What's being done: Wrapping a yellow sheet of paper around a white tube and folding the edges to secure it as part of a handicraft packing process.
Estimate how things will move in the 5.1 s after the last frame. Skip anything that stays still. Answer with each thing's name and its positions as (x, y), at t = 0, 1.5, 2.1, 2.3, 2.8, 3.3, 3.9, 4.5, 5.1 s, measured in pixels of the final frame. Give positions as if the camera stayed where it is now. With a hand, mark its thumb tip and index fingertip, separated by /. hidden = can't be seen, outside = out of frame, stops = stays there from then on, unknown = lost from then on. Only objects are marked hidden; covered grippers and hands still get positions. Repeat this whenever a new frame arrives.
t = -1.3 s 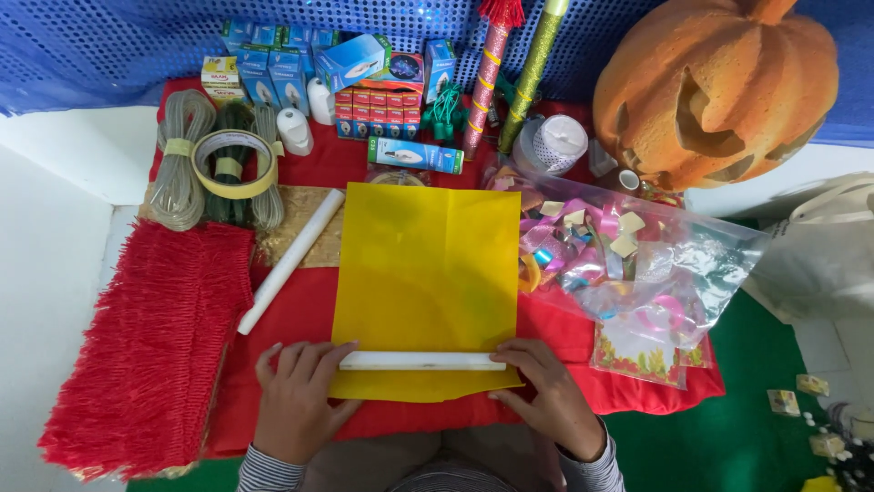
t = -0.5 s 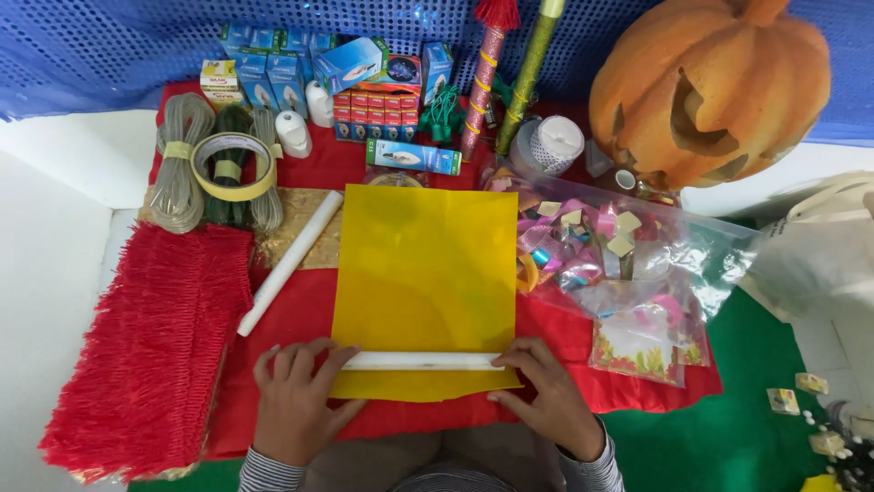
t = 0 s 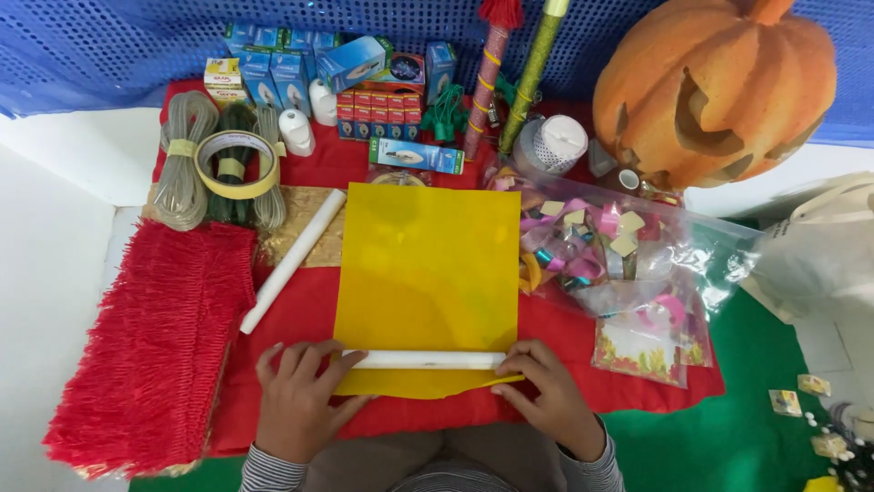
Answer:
left hand: (368, 390)/(357, 352) (366, 380)/(356, 365) (364, 372)/(353, 368) (364, 374)/(356, 367) (363, 375)/(355, 370) (362, 380)/(352, 372) (390, 385)/(376, 360) (419, 371)/(407, 366) (416, 370)/(406, 370)
right hand: (496, 386)/(495, 372) (499, 380)/(497, 372) (499, 378)/(498, 370) (490, 380)/(495, 356) (436, 376)/(436, 365) (432, 373)/(436, 369) (432, 373)/(436, 371) (432, 374)/(436, 373) (440, 376)/(440, 375)

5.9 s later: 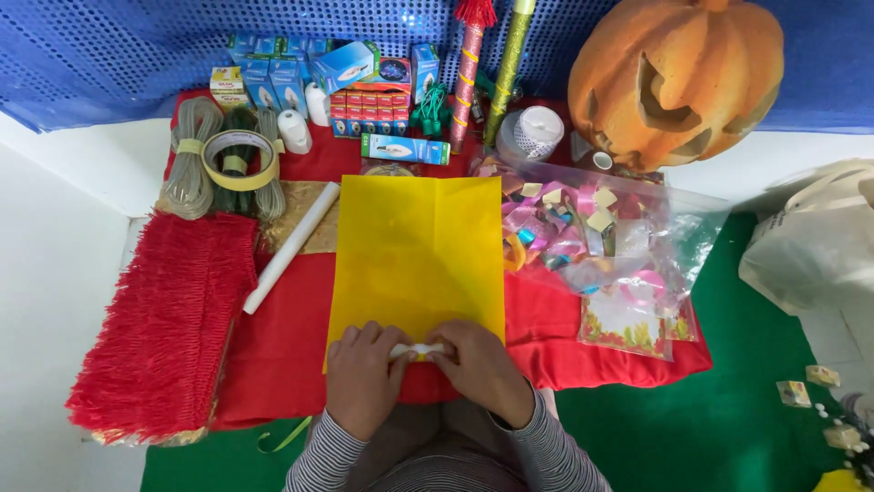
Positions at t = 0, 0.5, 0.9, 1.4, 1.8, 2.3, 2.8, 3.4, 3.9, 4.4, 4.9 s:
left hand: (409, 351)/(404, 343) (411, 352)/(404, 344) (409, 351)/(403, 346) (410, 351)/(403, 346) (411, 350)/(403, 345) (411, 351)/(404, 347) (410, 350)/(403, 346) (409, 347)/(402, 345) (410, 344)/(402, 342) (409, 340)/(403, 339) (413, 334)/(403, 331)
right hand: (431, 353)/(427, 348) (431, 354)/(429, 351) (429, 354)/(432, 353) (431, 352)/(436, 353) (430, 354)/(441, 359) (431, 354)/(442, 361) (430, 355)/(442, 360) (431, 352)/(442, 360) (423, 394)/(416, 367) (430, 373)/(422, 354) (429, 361)/(425, 342)

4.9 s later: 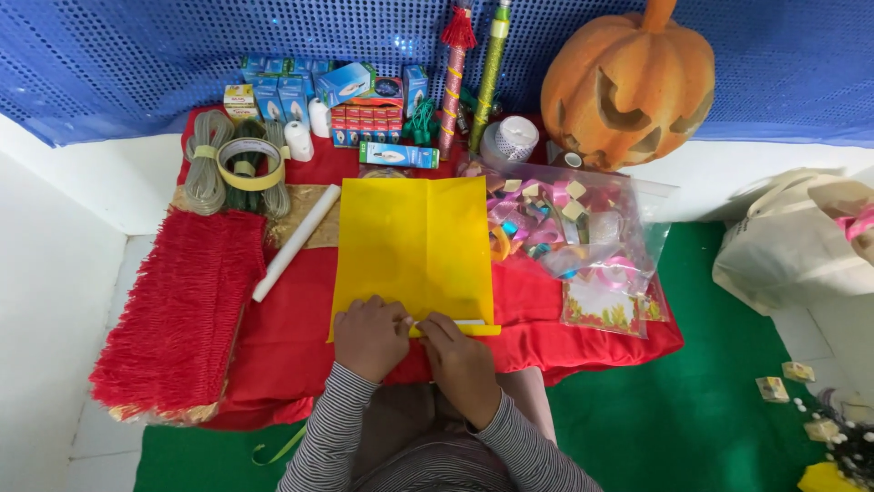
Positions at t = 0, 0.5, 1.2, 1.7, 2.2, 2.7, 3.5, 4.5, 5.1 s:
left hand: (411, 317)/(400, 317) (418, 358)/(420, 329) (381, 344)/(367, 307) (424, 367)/(414, 328) (422, 349)/(413, 320) (422, 360)/(416, 324) (428, 357)/(413, 320) (412, 332)/(408, 330) (409, 330)/(412, 319)
right hand: (426, 338)/(422, 322) (424, 336)/(420, 321) (423, 335)/(420, 319) (425, 336)/(421, 319) (427, 338)/(423, 318) (422, 352)/(420, 322) (470, 341)/(467, 309) (462, 347)/(467, 317) (464, 348)/(467, 318)

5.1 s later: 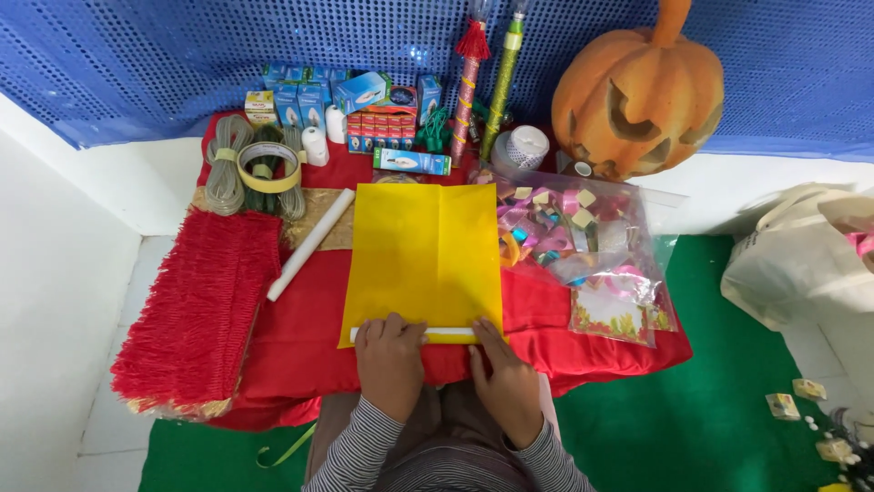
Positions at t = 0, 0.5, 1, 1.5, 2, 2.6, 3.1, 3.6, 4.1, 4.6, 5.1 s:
small piece of masking tape: (541, 198) (541, 198) (541, 198) hidden hidden hidden (539, 198) (446, 336) (438, 336) stops
right hand: (473, 352)/(476, 322) (475, 355)/(478, 327) (564, 246)/(561, 226) (547, 192)/(544, 179) (548, 197)/(549, 195) (556, 194)/(553, 188) (548, 192)/(546, 196) (452, 337)/(449, 332) (443, 335)/(444, 335) (436, 332)/(443, 335) (437, 333)/(440, 333)

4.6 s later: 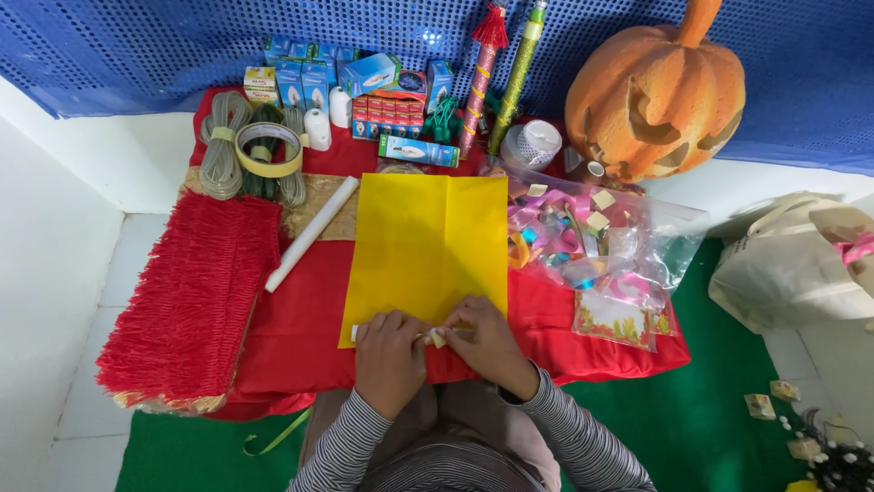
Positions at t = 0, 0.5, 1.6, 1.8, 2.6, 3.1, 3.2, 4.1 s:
right hand: (437, 330)/(444, 333) (438, 331)/(441, 330) (438, 335)/(442, 333) (438, 334)/(440, 330) (437, 334)/(442, 329) (439, 328)/(443, 328) (449, 322)/(444, 316) (456, 334)/(437, 323)

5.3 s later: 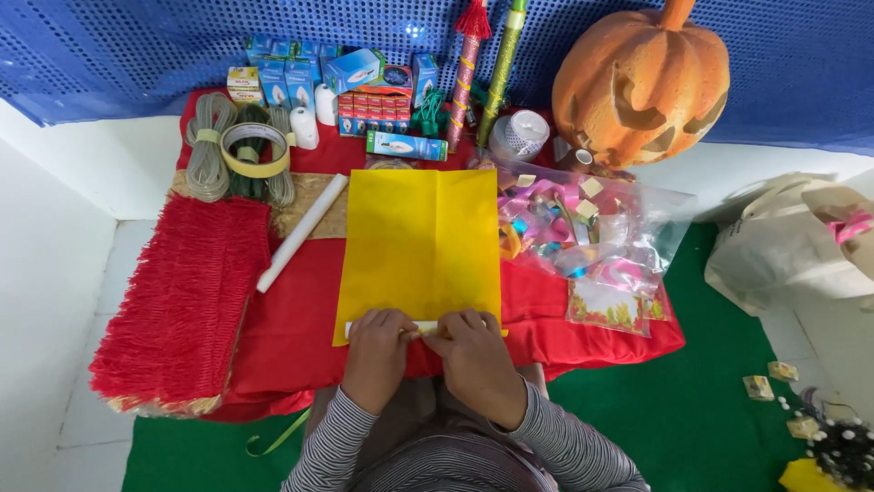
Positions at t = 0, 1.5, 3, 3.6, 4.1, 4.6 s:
right hand: (434, 347)/(420, 336) (440, 332)/(427, 321) (453, 347)/(431, 320) (455, 332)/(449, 319) (455, 328)/(445, 308) (459, 328)/(443, 310)

